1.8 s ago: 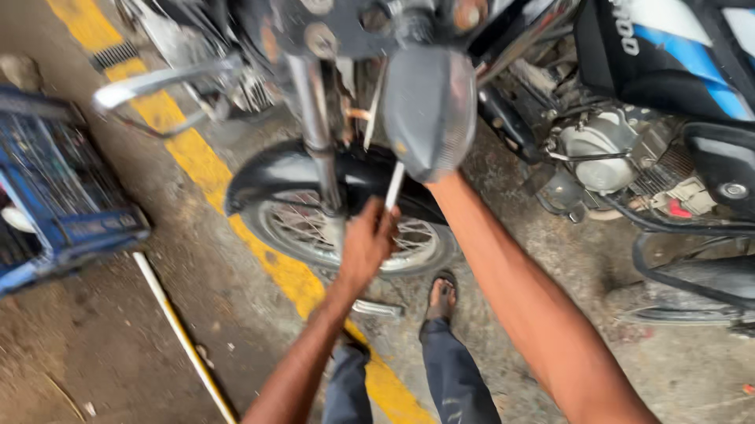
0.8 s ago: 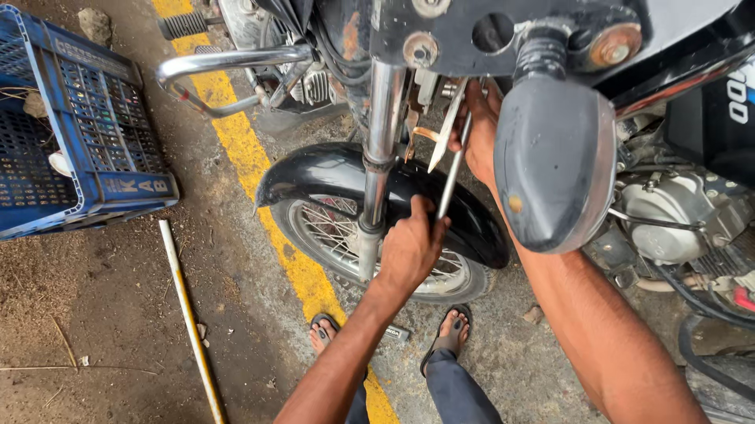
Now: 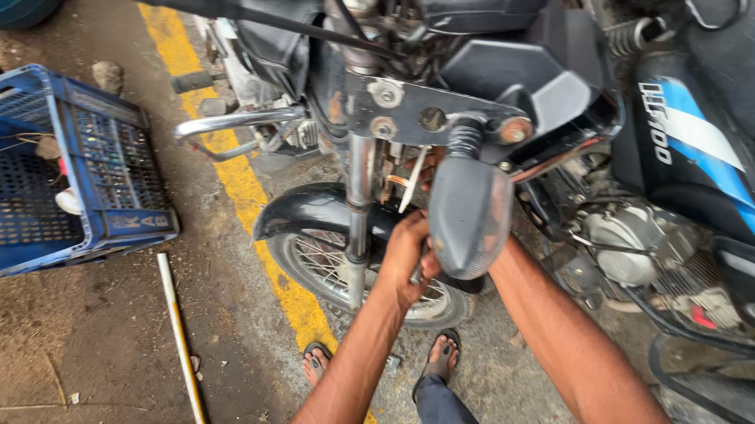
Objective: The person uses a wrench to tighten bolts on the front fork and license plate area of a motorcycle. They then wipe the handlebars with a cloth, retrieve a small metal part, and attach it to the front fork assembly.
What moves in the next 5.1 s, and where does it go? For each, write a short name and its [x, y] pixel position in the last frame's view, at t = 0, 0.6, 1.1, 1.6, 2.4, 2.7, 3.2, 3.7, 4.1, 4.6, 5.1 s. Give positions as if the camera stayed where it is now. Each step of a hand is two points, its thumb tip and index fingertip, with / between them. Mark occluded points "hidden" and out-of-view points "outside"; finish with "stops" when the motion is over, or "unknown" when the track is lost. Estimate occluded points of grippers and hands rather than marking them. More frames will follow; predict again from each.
steel T-handle socket wrench: [420, 264] [401, 226] [405, 149] [395, 136] [406, 102] [402, 100] [422, 119] [413, 102] [401, 69] [406, 61] [409, 61]
left hand: [431, 226]/[439, 220] [406, 192]/[422, 174] [436, 190]/[423, 166] [427, 157]/[420, 147] [385, 155]/[393, 142] [384, 153]/[394, 144] [421, 136]/[437, 117] [395, 72]/[389, 63] [463, 93]/[431, 98] [479, 117]/[441, 112] [476, 122]/[441, 102]
right hand: [445, 178]/[436, 173] [437, 131]/[429, 122] [420, 96]/[413, 93] [391, 137]/[392, 110] [402, 119]/[409, 104] [399, 121]/[409, 103] [402, 125]/[404, 98] [417, 130]/[400, 128] [406, 125]/[397, 139] [416, 136]/[406, 151] [421, 142]/[408, 157]

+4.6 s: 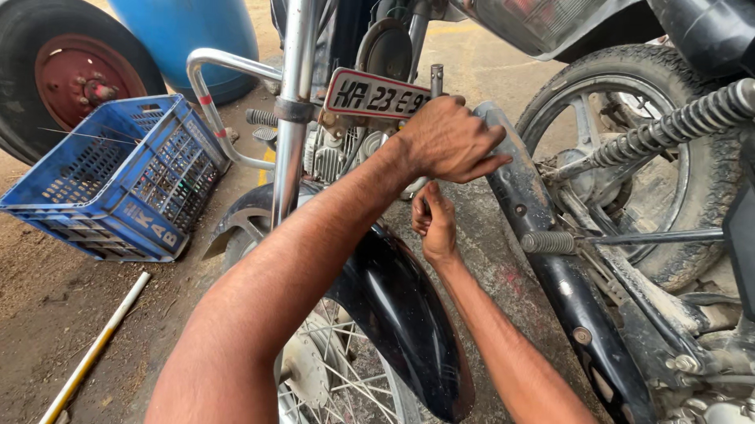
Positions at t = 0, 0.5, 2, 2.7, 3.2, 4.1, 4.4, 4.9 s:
steel T-handle socket wrench: [436, 85] [440, 86] [439, 80] [442, 131] [485, 186] outside outside outside
left hand: [510, 161]/[464, 146] [506, 172]/[469, 146] [524, 157]/[496, 129] [380, 210]/[385, 193] [398, 220]/[399, 207] [248, 418]/[242, 409] outside outside
right hand: [436, 186]/[423, 211] [437, 189]/[422, 214] [417, 173]/[410, 177] [433, 148]/[443, 116] [470, 197]/[479, 176] [265, 411]/[270, 388] outside outside

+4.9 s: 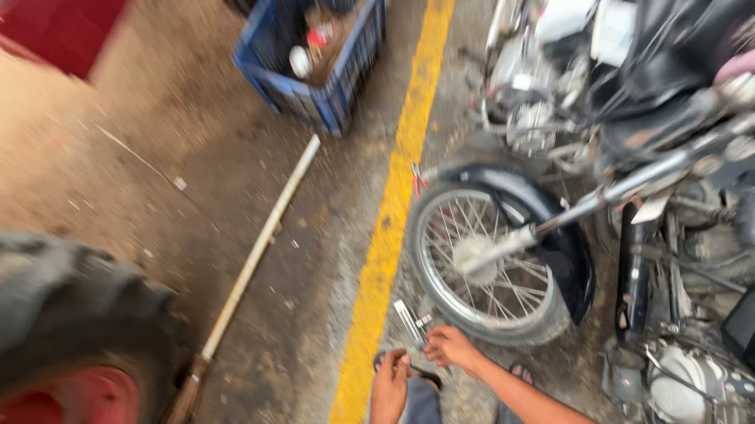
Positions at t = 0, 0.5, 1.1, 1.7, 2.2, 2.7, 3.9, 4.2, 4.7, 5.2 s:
black motorcycle with tank bag and red-striped dashboard: [613, 130] [613, 130] [613, 130] [613, 130] [613, 130] [613, 130] [613, 130] [613, 130] [524, 114] [530, 117]
left hand: [408, 350]/[406, 345] [481, 238]/[469, 205] outside outside outside outside outside outside [606, 112]/[599, 137] [607, 140]/[599, 162]
right hand: [423, 334]/[417, 334] [477, 188]/[444, 191] outside outside outside outside outside outside outside/[608, 7] [585, 13]/outside

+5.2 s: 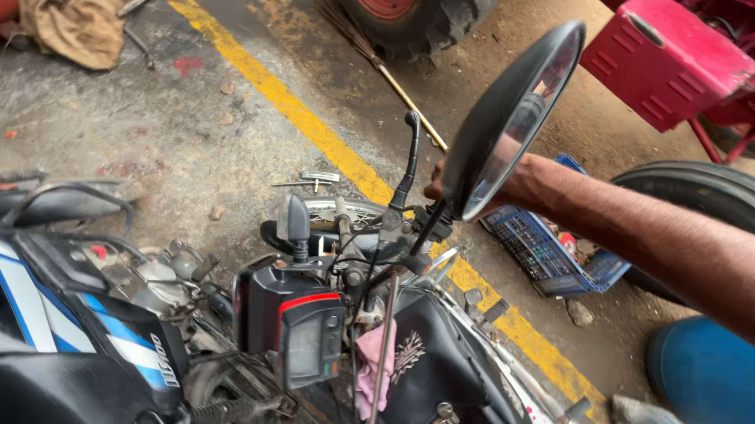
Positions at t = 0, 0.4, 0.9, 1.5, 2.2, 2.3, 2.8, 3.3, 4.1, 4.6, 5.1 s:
black motorcycle with tank bag and red-striped dashboard: [419, 353] [429, 327] [446, 281] [448, 288] [456, 290] [459, 293] [473, 306] [469, 307] [475, 314] [478, 322] [486, 356]
left hand: [365, 376]/[350, 373] [350, 384]/[330, 380] [352, 352]/[322, 334] [353, 370]/[325, 359] [361, 379]/[338, 366] [365, 379]/[342, 367] [382, 394]/[359, 385] [378, 399]/[353, 384] [378, 398]/[350, 387] [378, 411]/[351, 400] outside
right hand: [455, 189]/[463, 184] [498, 160]/[487, 146] [569, 172]/[563, 137] [580, 188]/[579, 168] [585, 192]/[583, 167] [582, 190]/[579, 166] [599, 200]/[594, 179] [596, 199]/[593, 180] [598, 206]/[596, 183] [591, 196]/[587, 166] unknown

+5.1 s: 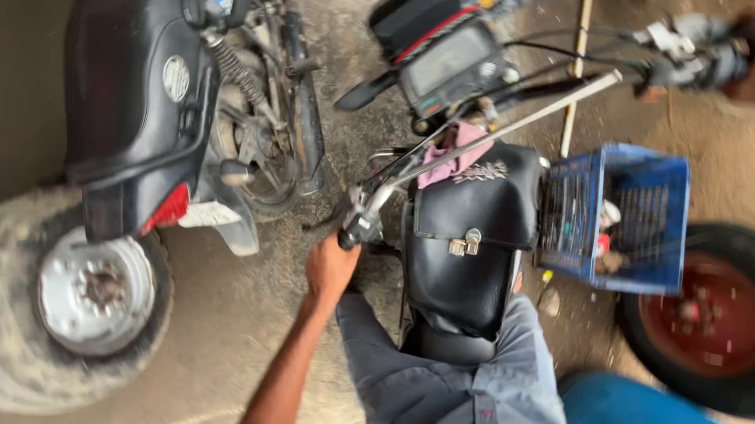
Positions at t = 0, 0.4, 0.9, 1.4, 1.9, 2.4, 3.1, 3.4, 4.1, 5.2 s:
black motorcycle with tank bag and red-striped dashboard: [466, 230] [428, 237] [418, 257] [395, 176] stops
pink cloth: [454, 153] [454, 153] [412, 159] [440, 262] outside outside outside outside outside [712, 275]
left hand: [357, 241]/[345, 230] [337, 259]/[332, 248] [402, 200]/[411, 194] [462, 254]/[468, 253] outside outside outside outside outside outside

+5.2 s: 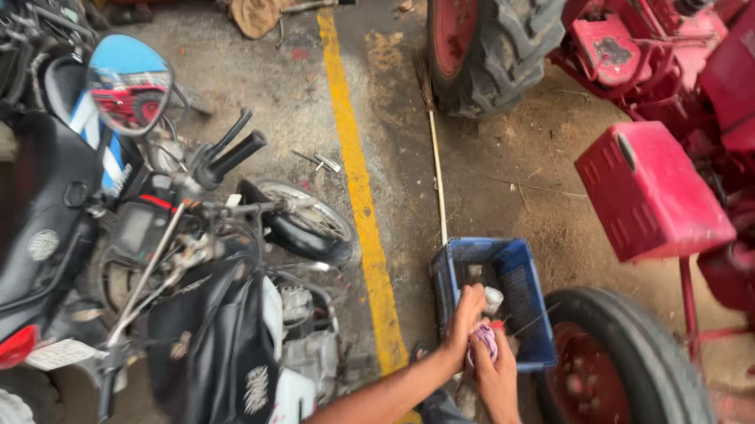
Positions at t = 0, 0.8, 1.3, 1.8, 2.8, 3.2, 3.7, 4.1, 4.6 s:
pink cloth: [483, 344] [399, 155] [355, 87] [316, 66] [372, 174] [398, 215] [382, 258] [372, 286] [379, 257]
left hand: [475, 288]/[489, 289] [380, 131]/[387, 139] [290, 141]/[296, 146] [266, 140]/[277, 132] [370, 191]/[362, 188] [397, 237]/[394, 234] [381, 275]/[380, 278] [350, 291]/[347, 295] [372, 275]/[372, 275]
right hand: [480, 337]/[483, 329] [393, 142]/[391, 148] [350, 79]/[350, 86] [309, 61]/[308, 68] [380, 164]/[373, 176] [379, 231]/[379, 233] [359, 285]/[351, 286] [355, 288]/[352, 288] [369, 268]/[366, 267]

